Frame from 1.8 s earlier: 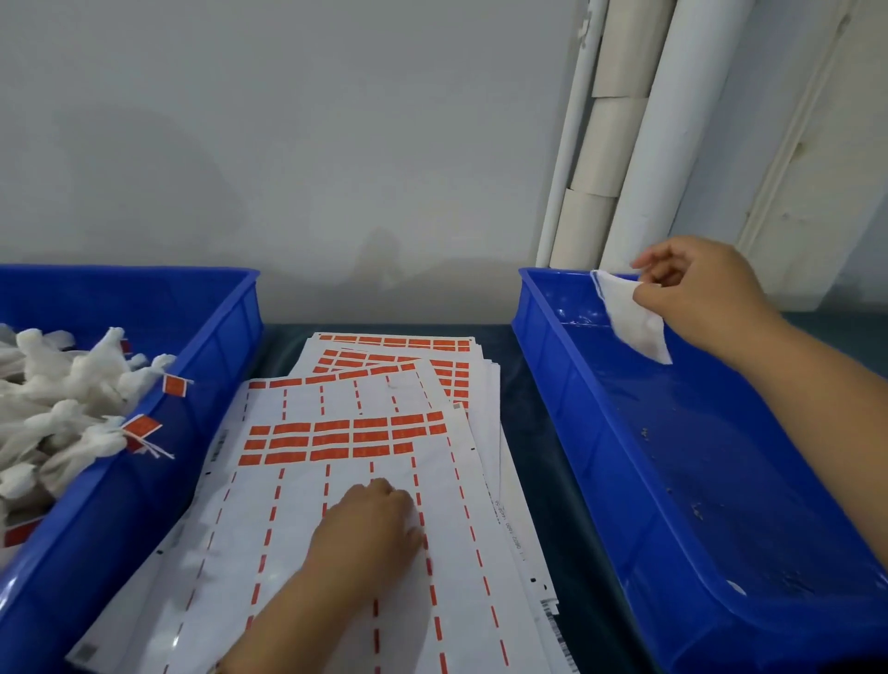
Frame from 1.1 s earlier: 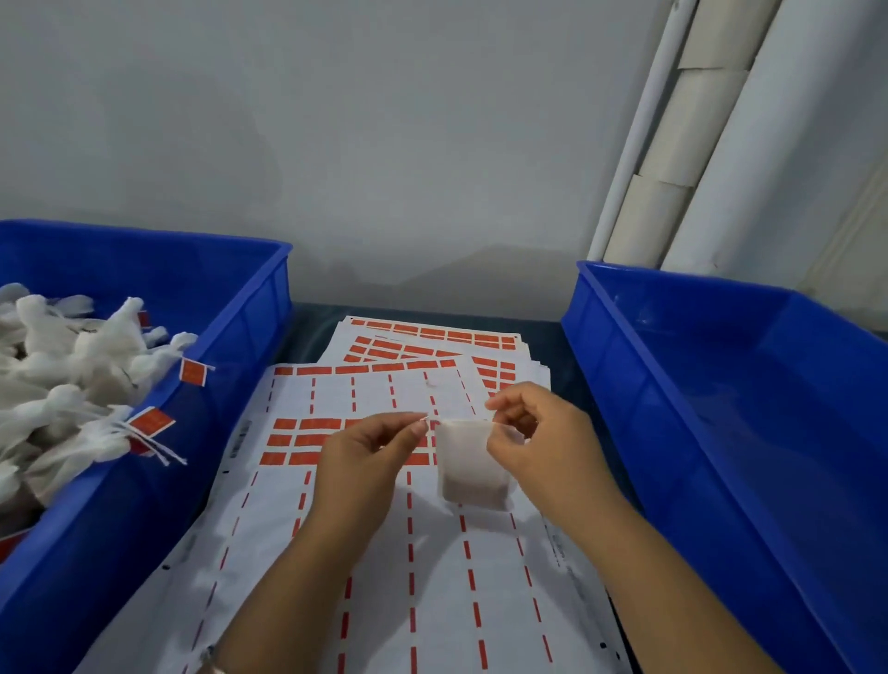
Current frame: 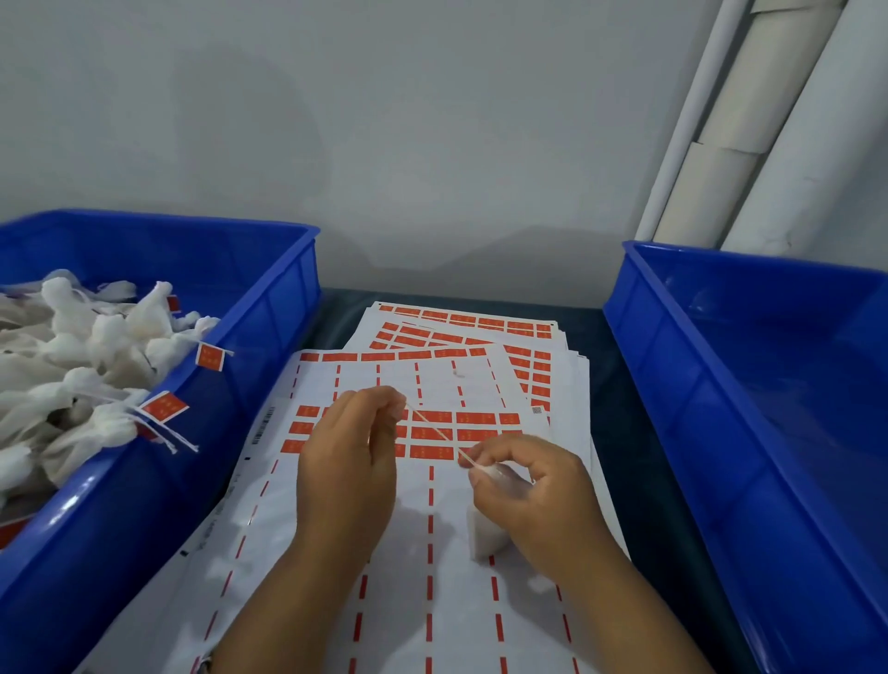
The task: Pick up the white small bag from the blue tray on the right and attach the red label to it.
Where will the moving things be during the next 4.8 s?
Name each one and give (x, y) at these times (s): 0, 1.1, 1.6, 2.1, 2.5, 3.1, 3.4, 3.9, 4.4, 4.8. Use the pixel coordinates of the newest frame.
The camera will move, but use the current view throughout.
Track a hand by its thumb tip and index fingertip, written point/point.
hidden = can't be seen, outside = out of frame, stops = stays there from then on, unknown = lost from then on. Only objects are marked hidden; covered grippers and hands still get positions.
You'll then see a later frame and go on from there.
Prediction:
small white drawstring bag: (491, 514) (527, 461) (491, 471) (479, 497) (479, 486) (483, 472) (478, 473) (477, 475) (482, 496) (482, 522)
left hand: (399, 416)/(404, 400) (446, 465)/(463, 461) (488, 478)/(486, 484) (464, 448)/(467, 458) (457, 439)/(465, 447) (449, 438)/(458, 454) (462, 444)/(484, 463) (463, 458)/(484, 476) (446, 434)/(457, 442) (399, 407)/(408, 412)
right hand: (456, 469)/(468, 474) (512, 427)/(495, 418) (467, 470)/(486, 496) (454, 477)/(449, 482) (453, 463)/(450, 434) (480, 443)/(475, 437) (467, 458)/(465, 448) (462, 467)/(462, 465) (464, 467)/(479, 442) (448, 500)/(445, 435)

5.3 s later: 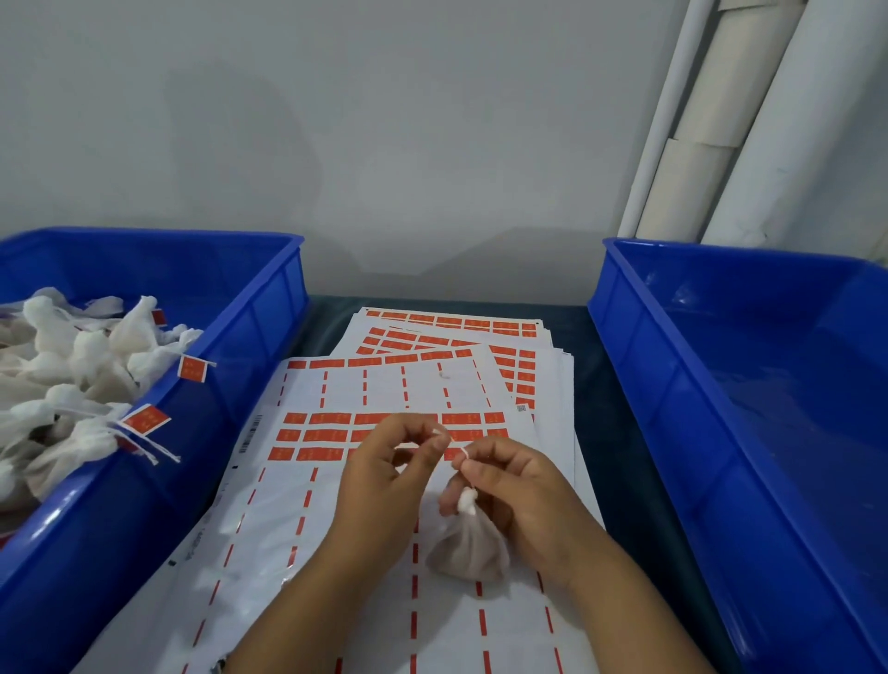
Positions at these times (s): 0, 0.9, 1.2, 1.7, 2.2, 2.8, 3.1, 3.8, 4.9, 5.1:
small white drawstring bag: (469, 542) (509, 512) (507, 514) (506, 515) (505, 516) (501, 513) (499, 511) (463, 513) (456, 528) (457, 529)
red label sticker: hidden hidden hidden hidden hidden (432, 451) (407, 431) (468, 417) (481, 435) (479, 441)
left hand: (442, 429)/(443, 430) (472, 456)/(455, 416) (470, 455)/(456, 421) (468, 451)/(462, 436) (467, 443)/(459, 445) (452, 434)/(445, 437) (413, 413)/(415, 420) (448, 401)/(463, 411) (456, 409)/(466, 423) (457, 408)/(464, 420)
right hand: (457, 456)/(441, 459) (501, 431)/(493, 431) (496, 433)/(488, 431) (496, 434)/(487, 433) (496, 432)/(486, 430) (494, 429)/(490, 422) (503, 428)/(496, 415) (470, 433)/(462, 427) (496, 428)/(495, 429) (495, 426)/(496, 413)

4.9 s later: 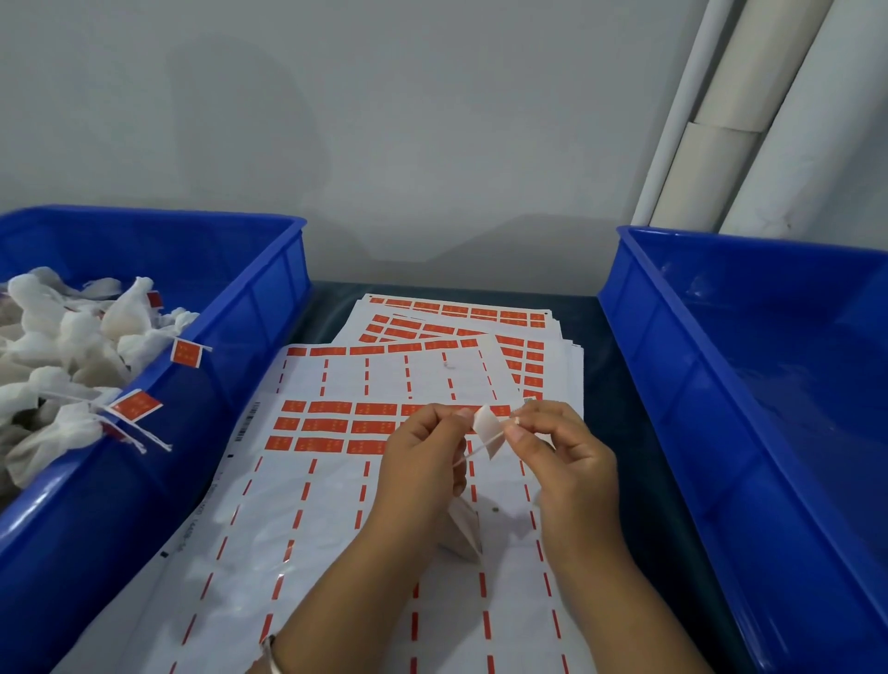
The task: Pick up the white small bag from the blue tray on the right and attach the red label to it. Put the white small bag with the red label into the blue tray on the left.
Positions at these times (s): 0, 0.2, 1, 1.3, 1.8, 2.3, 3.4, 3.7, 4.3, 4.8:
red label sticker: (488, 429) (487, 435) (510, 447) (516, 442) (517, 435) hidden hidden hidden hidden hidden
small white drawstring bag: hidden hidden hidden hidden hidden hidden hidden (574, 493) (494, 528) (518, 464)
left hand: (462, 401)/(473, 416) (463, 400)/(471, 413) (499, 419)/(509, 433) (525, 450)/(521, 435) (501, 423)/(506, 409) unknown
right hand: (505, 422)/(504, 423) (504, 420)/(506, 406) (518, 416)/(516, 405) (522, 417)/(515, 410) (504, 421)/(533, 401) unknown

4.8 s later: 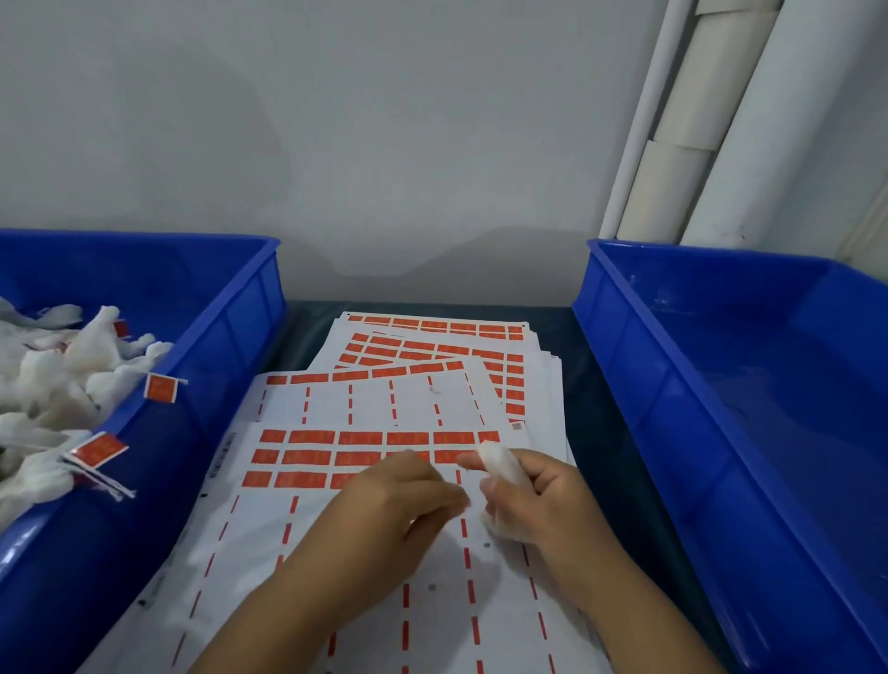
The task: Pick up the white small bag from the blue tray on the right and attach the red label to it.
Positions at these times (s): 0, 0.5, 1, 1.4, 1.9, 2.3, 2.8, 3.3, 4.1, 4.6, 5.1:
small white drawstring bag: (505, 484) (477, 513) (480, 495) (489, 500) (482, 500) (477, 506) (483, 515) (480, 513) (489, 511) (485, 536) (489, 573)
left hand: (464, 500)/(490, 483) (463, 476)/(477, 483) (456, 466)/(463, 477) (447, 457)/(446, 466) (467, 483)/(484, 496) (460, 493)/(474, 504) (462, 493)/(481, 507) (458, 504)/(472, 510) (457, 470)/(458, 483) (407, 449)/(407, 445) (432, 455)/(430, 455)
right hand: (468, 462)/(461, 447) (437, 497)/(440, 514) (465, 482)/(456, 471) (474, 460)/(467, 468) (476, 491)/(460, 468) (443, 497)/(442, 490) (465, 503)/(455, 488) (458, 503)/(445, 484) (470, 489)/(465, 464) (449, 486)/(465, 469) (467, 485)/(439, 483)

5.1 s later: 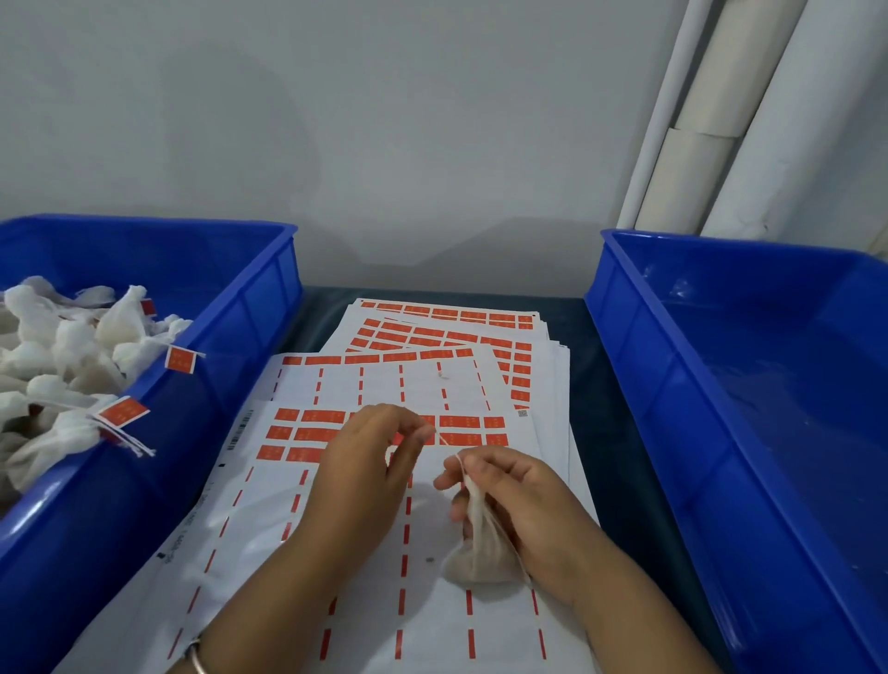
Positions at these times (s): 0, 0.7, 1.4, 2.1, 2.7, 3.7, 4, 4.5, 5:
small white drawstring bag: (481, 542) (493, 544) (491, 543) (490, 541) (490, 540) (459, 512) (462, 523) (453, 542) (453, 545)
red label sticker: hidden (399, 461) hidden hidden (394, 454) (457, 409) (469, 416) (482, 445) (490, 447)
left hand: (433, 431)/(431, 430) (425, 469)/(398, 426) (413, 458)/(414, 449) (407, 449)/(404, 433) (404, 445)/(401, 435) (428, 383)/(446, 401) (440, 395)/(464, 411) (460, 411)/(471, 428) (465, 415)/(476, 419)
right hand: (464, 458)/(437, 456) (472, 447)/(461, 448) (471, 450)/(459, 450) (469, 447)/(457, 453) (471, 445)/(467, 445) (484, 432)/(469, 438) (474, 439)/(467, 445) (507, 439)/(490, 436) (505, 427)/(501, 428)

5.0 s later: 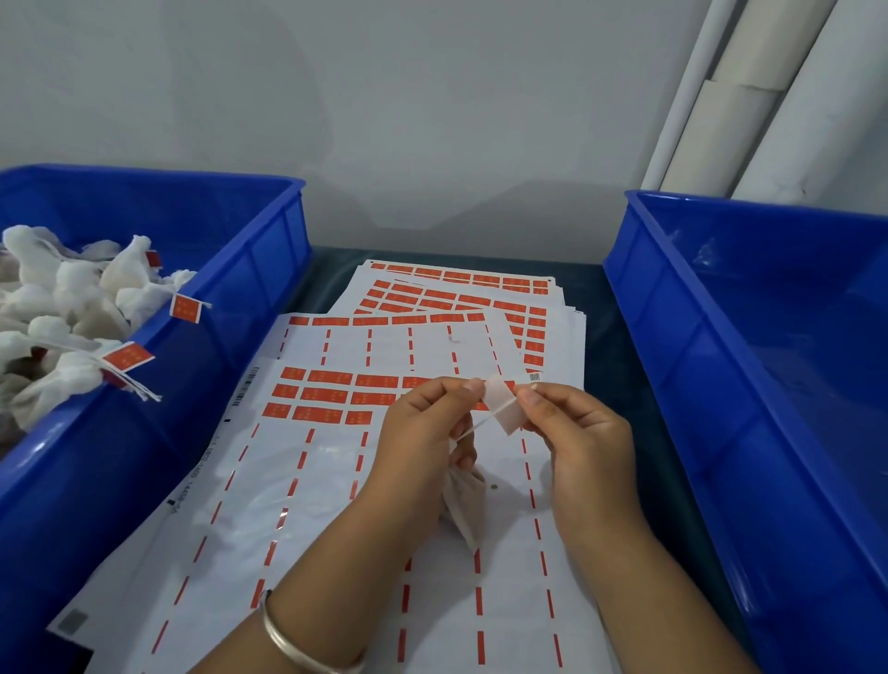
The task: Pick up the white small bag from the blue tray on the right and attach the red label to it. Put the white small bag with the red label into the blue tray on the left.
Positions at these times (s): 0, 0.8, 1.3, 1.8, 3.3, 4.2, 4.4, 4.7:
small white drawstring bag: (463, 502) (451, 519) (448, 530) (450, 530) (472, 476) (480, 429) (457, 405) (400, 334)
red label sticker: (504, 406) (527, 420) (534, 418) (521, 416) (502, 396) (533, 387) (480, 388) hidden
left hand: (478, 374)/(490, 376) (521, 398)/(528, 405) (541, 417)/(536, 414) (537, 428)/(526, 414) (493, 381)/(505, 381) (482, 395)/(485, 392) (457, 376)/(456, 367) (393, 301)/(388, 287)
right hand: (520, 386)/(516, 387) (532, 384)/(525, 381) (534, 387)/(527, 380) (526, 387)/(523, 375) (498, 392)/(499, 388) (537, 377)/(536, 370) (506, 396)/(508, 385) (476, 410)/(485, 395)

